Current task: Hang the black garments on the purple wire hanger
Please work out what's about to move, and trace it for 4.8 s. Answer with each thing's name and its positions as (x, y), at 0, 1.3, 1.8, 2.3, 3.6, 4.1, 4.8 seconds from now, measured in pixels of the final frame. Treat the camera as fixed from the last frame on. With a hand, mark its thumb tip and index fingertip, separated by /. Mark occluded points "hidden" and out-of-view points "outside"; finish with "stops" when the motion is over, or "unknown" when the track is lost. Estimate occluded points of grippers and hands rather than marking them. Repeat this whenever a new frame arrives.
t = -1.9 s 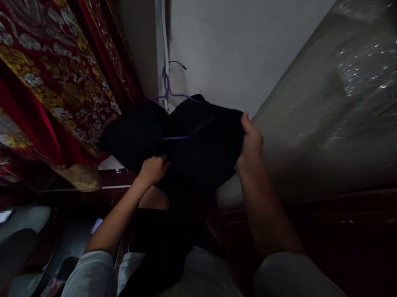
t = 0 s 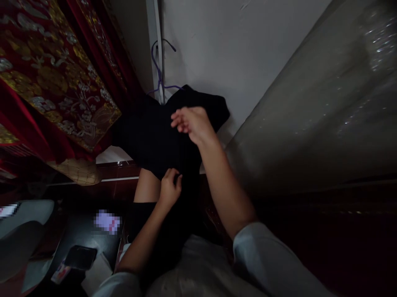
black garment: (174, 148) (182, 148) (180, 158) (183, 183) (184, 157) (189, 147) (179, 143)
purple wire hanger: (162, 91) (162, 91) (162, 91) (162, 91) (160, 92) (157, 88) (155, 86)
left hand: (178, 175)/(179, 178) (139, 158)/(144, 161) (161, 160)/(165, 159) (165, 177)/(162, 179) (123, 117)/(128, 109) (134, 109)/(134, 98) (125, 101)/(124, 105)
right hand: (173, 112)/(172, 121) (163, 171)/(164, 180) (158, 184)/(155, 168) (199, 147)/(194, 149) (226, 99)/(223, 101) unknown

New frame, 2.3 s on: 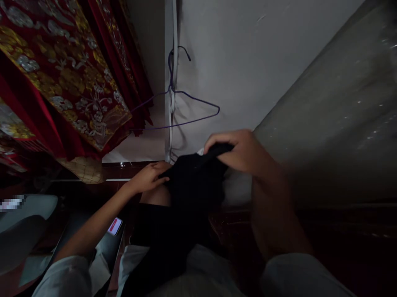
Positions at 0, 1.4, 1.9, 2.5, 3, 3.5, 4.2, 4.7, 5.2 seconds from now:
black garment: (191, 188) (193, 162) (198, 152) (188, 148) (172, 167) (166, 202) (183, 147) stops
purple wire hanger: (172, 104) (175, 96) (172, 92) (170, 90) (135, 106) (160, 141) (177, 86) (182, 98) (182, 98)
left hand: (172, 181)/(168, 183) (135, 119)/(141, 111) (146, 111)/(147, 101) (138, 104)/(137, 107) (146, 97)/(147, 106) (181, 146)/(164, 148) (170, 158)/(172, 138) (182, 179)/(179, 171) (175, 179)/(174, 175)
right hand: (211, 153)/(205, 155) (240, 106)/(236, 108) unknown

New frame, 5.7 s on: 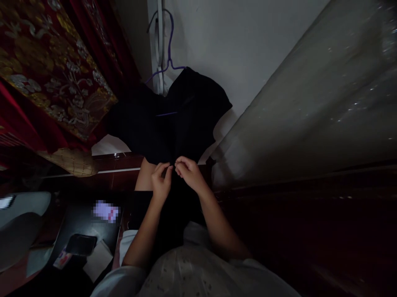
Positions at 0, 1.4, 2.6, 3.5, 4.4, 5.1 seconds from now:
black garment: (174, 132) (160, 129) (185, 175) (184, 150) (182, 148) (180, 148)
purple wire hanger: (169, 76) (169, 76) (169, 76) (169, 76) (169, 76) (186, 72)
left hand: (171, 166)/(173, 166) (74, 98)/(85, 102) (182, 156)/(169, 160) (148, 148)/(152, 133) (143, 136)/(141, 129) (120, 135)/(126, 135)
right hand: (175, 164)/(175, 168) (170, 138)/(172, 145) (188, 134)/(194, 137) (168, 87)/(165, 111) (210, 75)/(200, 88) (197, 103)/(209, 111)

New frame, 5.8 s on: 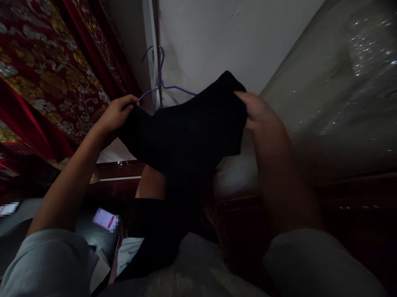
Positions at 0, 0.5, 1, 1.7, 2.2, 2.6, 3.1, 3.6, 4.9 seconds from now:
black garment: (186, 148) (185, 148) (191, 130) (156, 177) (171, 140) (177, 148) (170, 144) (171, 144) (173, 147)
purple wire hanger: (163, 92) (164, 88) (190, 47) (116, 124) (142, 104) (157, 92) (153, 93) stops
left hand: (134, 109)/(140, 109) (128, 104)/(131, 104) (142, 83)/(153, 73) (115, 124)/(115, 130) (149, 141)/(155, 124) (167, 168)/(165, 168) (166, 173)/(152, 161) (167, 174)/(167, 174) (166, 107)/(165, 109)

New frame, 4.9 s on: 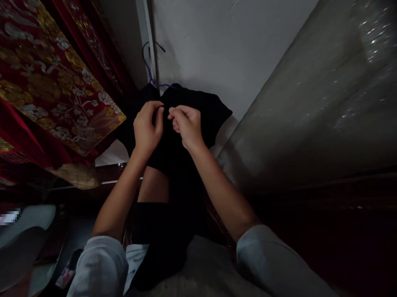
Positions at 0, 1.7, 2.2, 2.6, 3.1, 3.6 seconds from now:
black garment: (175, 148) (183, 149) (177, 179) (177, 176) (172, 182) (179, 171)
left hand: (166, 107)/(165, 108) (145, 156)/(145, 155) (153, 155)/(153, 158) (156, 153)/(156, 157) (169, 154)/(169, 137) (141, 167)/(138, 168)
right hand: (168, 103)/(170, 119) (238, 288)/outside unknown

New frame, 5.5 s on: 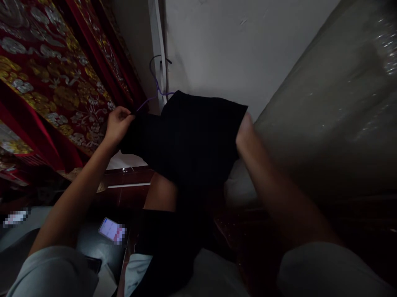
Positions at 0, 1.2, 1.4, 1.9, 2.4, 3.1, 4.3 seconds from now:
black garment: (189, 153) (160, 212) (168, 196) (183, 146) (181, 157) (179, 150) (184, 157)
purple wire hanger: (160, 99) (147, 155) (149, 148) (188, 85) (172, 98) stops
left hand: (133, 115)/(130, 115) (165, 149)/(158, 125) (148, 140)/(144, 121) (150, 171)/(163, 156) (173, 168)/(173, 164) (175, 178)/(154, 165) (172, 146)/(176, 138)
right hand: (222, 101)/(208, 117) (183, 157)/(173, 140) (192, 152)/(185, 134) (215, 130)/(224, 105) (202, 146)/(206, 126) (182, 174)/(183, 184) (180, 118)/(180, 132)

